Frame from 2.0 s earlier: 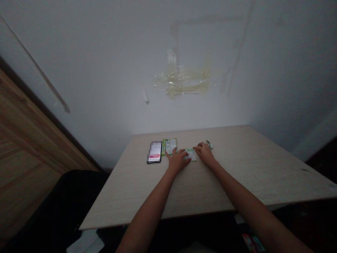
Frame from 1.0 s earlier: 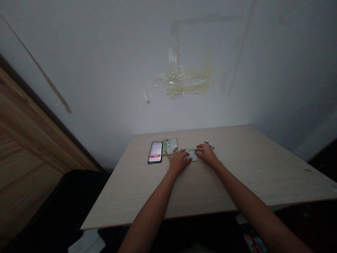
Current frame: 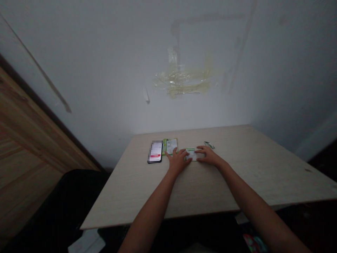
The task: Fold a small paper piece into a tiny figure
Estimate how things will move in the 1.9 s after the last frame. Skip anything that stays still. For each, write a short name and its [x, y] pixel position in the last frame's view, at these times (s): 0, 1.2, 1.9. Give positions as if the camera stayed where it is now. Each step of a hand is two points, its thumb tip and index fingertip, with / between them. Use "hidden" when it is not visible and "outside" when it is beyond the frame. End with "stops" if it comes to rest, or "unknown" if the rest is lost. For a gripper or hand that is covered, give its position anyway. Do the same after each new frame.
right hand: [198, 160]/[195, 152] [197, 153]/[195, 153] [197, 150]/[194, 149]

